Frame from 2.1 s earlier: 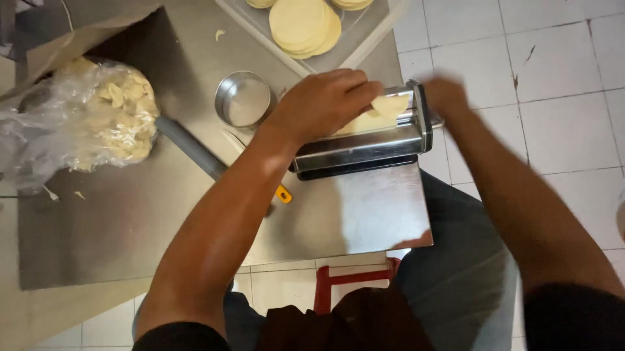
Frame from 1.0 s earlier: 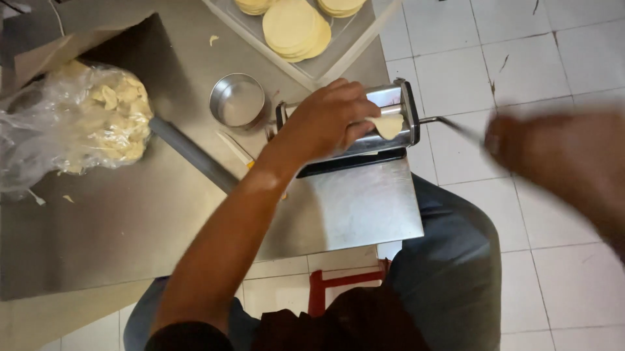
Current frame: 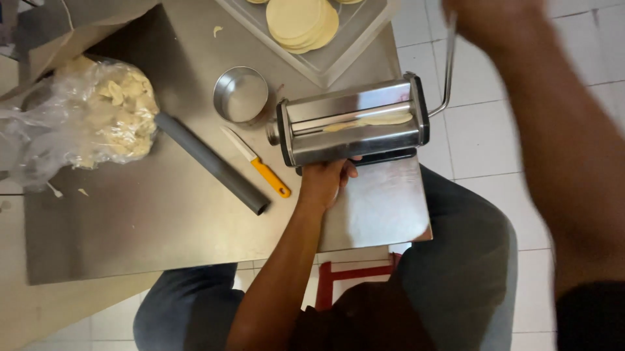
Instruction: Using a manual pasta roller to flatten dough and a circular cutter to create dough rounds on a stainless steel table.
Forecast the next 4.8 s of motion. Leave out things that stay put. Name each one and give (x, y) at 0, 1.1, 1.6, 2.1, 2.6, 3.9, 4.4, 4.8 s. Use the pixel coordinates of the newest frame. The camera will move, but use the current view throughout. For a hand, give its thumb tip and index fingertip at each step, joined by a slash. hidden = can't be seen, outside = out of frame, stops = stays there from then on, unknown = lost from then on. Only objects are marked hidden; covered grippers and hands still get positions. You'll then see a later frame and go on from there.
pale yellow dough sheet: (371, 122) hidden (357, 161) (367, 179) (369, 191) (381, 207) (372, 225) (378, 218)
metal pasta roller crank handle: (449, 68) (437, 121) (432, 139) stops
left hand: (346, 154)/(357, 159) (346, 161)/(348, 149) (351, 184)/(353, 168) (360, 220)/(361, 196) (344, 245)/(341, 227) (359, 248)/(370, 236) (320, 275)/(317, 260) (268, 225)/(246, 211)
right hand: (462, 16)/(462, 18) (397, 106)/(410, 92) (419, 179)/(417, 162) (370, 185)/(357, 194) (383, 207)/(386, 200) (443, 212)/(393, 194) (436, 234)/(390, 217) (438, 236)/(403, 219)

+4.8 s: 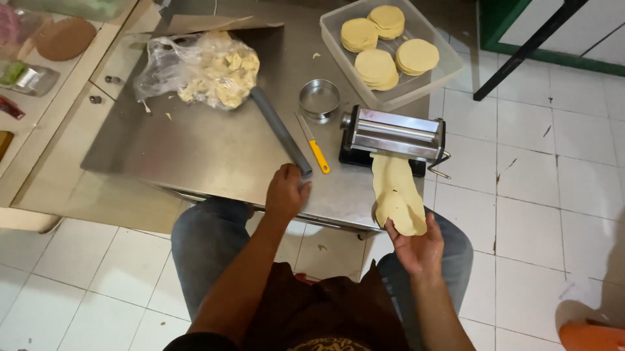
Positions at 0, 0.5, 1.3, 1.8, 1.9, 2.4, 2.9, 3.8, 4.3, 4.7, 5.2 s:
pale yellow dough sheet: (396, 193) (395, 193) (405, 244) (426, 274) (404, 251) (319, 196) (323, 199) (331, 200) (329, 199) (316, 191) (298, 189)
gray pipe rolling pin: (281, 132) (276, 120) (258, 103) stops
left hand: (310, 184)/(299, 168) (278, 173)/(275, 154) (362, 173)/(392, 185) (370, 177)/(373, 169) (339, 174)/(338, 163) (238, 166)/(227, 156) (258, 155)/(262, 144) (325, 178)/(325, 175) (319, 182)/(323, 180) (292, 154)/(290, 158) (241, 166)/(239, 169)
right hand: (434, 211)/(412, 200) (424, 212)/(408, 203) (444, 301)/(427, 267) (533, 330)/(497, 299) (504, 278)/(468, 263) (385, 188)/(382, 190) (392, 196)/(394, 184) (382, 199)/(392, 184) (391, 202)/(392, 195) (348, 207)/(363, 179) (297, 214)/(304, 182)

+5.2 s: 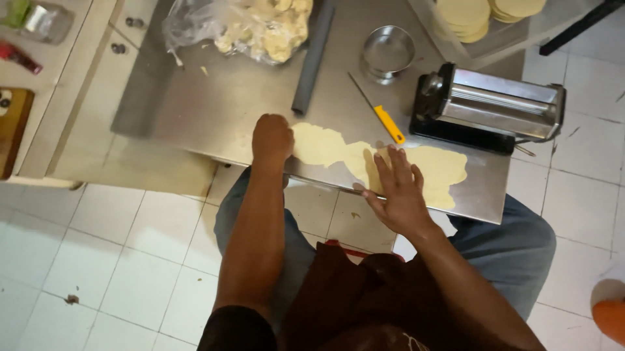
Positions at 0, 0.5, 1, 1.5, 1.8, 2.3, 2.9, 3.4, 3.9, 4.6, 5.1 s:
pale yellow dough sheet: (359, 161) (377, 163) (354, 159) (401, 170) (394, 167) (417, 172) (412, 171) (416, 176) (402, 173) (415, 168) (421, 174)
yellow-handled knife: (378, 109) (378, 109) (378, 109) (378, 109) (378, 109) (378, 109) (378, 109) (376, 109) (413, 158) (393, 188) (557, 238)
left hand: (288, 129)/(285, 131) (293, 120)/(284, 103) (282, 132)/(275, 112) (322, 115)/(319, 98) (346, 138)/(348, 122) (399, 181)/(391, 137) (394, 190)/(378, 145) (389, 185)/(370, 146) (350, 102)/(357, 95) (373, 186)/(377, 118) (386, 193)/(401, 169)
right hand: (365, 193)/(377, 156) (412, 188)/(441, 159) (340, 190)/(357, 153) (368, 161)/(367, 139) (408, 164)/(409, 146) (446, 181)/(465, 157) (420, 187)/(448, 160) (381, 132)/(382, 105) (420, 175)/(418, 153) (416, 202)/(395, 186) (607, 265)/(558, 236)

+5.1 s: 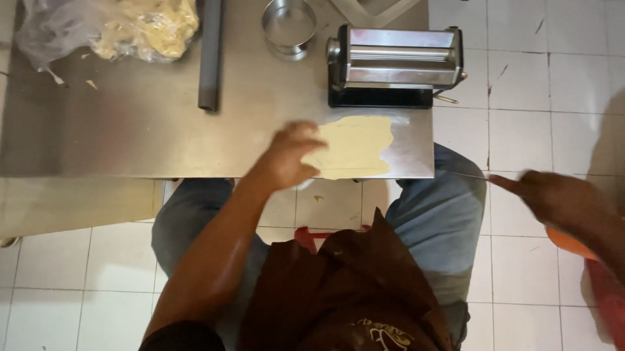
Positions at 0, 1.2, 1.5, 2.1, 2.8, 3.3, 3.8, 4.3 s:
pale yellow dough sheet: (350, 147) (334, 146) (323, 146) (355, 145) (338, 149) stops
yellow-handled knife: (488, 178) (371, 122) (351, 121) (482, 146) (514, 223) (431, 165) (274, 83) (272, 49)
short dough strip: hidden hidden hidden (368, 120) (346, 113) (277, 106) (204, 98) (204, 98)
left hand: (318, 175)/(326, 147) (367, 200)/(358, 153) (365, 184)/(349, 143) (353, 152)/(351, 135) (322, 116)/(324, 112) (242, 90)/(234, 78) (237, 82)/(224, 63) (254, 83)/(245, 64)
right hand: (533, 193)/(490, 176) (387, 138)/(365, 116) (366, 128)/(338, 121) (512, 166)/(478, 142) (517, 236)/(515, 221) (439, 188)/(436, 159) (287, 99)/(274, 91) (289, 136)/(291, 131)

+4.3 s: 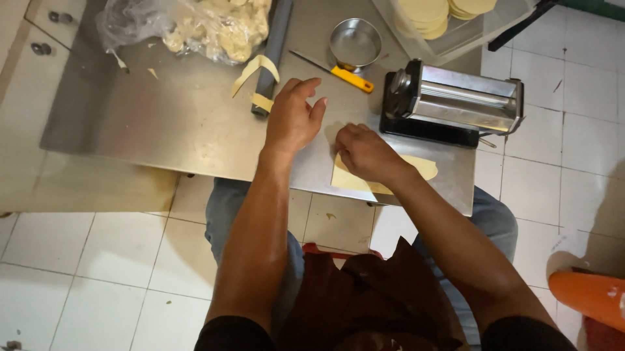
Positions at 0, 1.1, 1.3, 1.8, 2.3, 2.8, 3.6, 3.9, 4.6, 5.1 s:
pale yellow dough sheet: (376, 175) (481, 184) (522, 134) (559, 32) (529, 35) (509, 43) (516, 54) (515, 57) (504, 66) (492, 72)
metal pasta roller crank handle: (488, 139) (488, 139) (488, 139) (540, 150) (485, 111) (546, 98) (512, 98) (496, 153) (493, 154) (479, 119)
left hand: (324, 100)/(319, 81) (522, 158)/(524, 148) (621, 117)/(618, 108) outside outside outside (567, 13)/(568, 6) (555, 21)/(564, 14) (533, 39)/(545, 33) (509, 51)/(521, 44)
right hand: (340, 154)/(342, 150) (568, 157)/(573, 132) (541, 132)/(553, 140) (542, 209)/(542, 206) (502, 88)/(495, 87) (588, 77)/(578, 82) (528, 42)/(521, 65) (477, 189)/(480, 194) (467, 193)/(473, 198) (481, 83)/(479, 100)

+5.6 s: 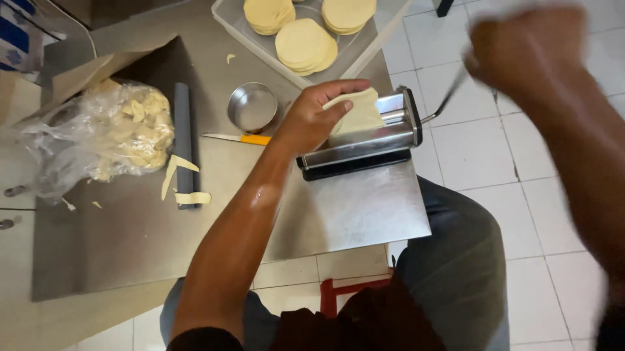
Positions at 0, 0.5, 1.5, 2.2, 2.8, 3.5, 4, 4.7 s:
pale yellow dough sheet: (356, 112) (351, 115) (354, 130) (347, 130) (354, 151) (361, 173) (369, 173) (438, 269)
metal pasta roller crank handle: (449, 95) (448, 151) (440, 84) (456, 121) (426, 132) (417, 136) stops
left hand: (348, 103)/(369, 84) (341, 95)/(351, 74) (355, 162)/(351, 160) (354, 156)/(361, 157) (357, 165)/(359, 158) (382, 232)/(383, 209) (324, 189)/(358, 187) (369, 183)/(388, 190)
right hand: (475, 48)/(492, 56) (473, 208)/(474, 198) (454, 36)/(454, 41) (506, 104)/(520, 114) (421, 164)/(420, 127) (402, 174)/(371, 168) (385, 187)/(385, 172) (524, 344)/(527, 341)

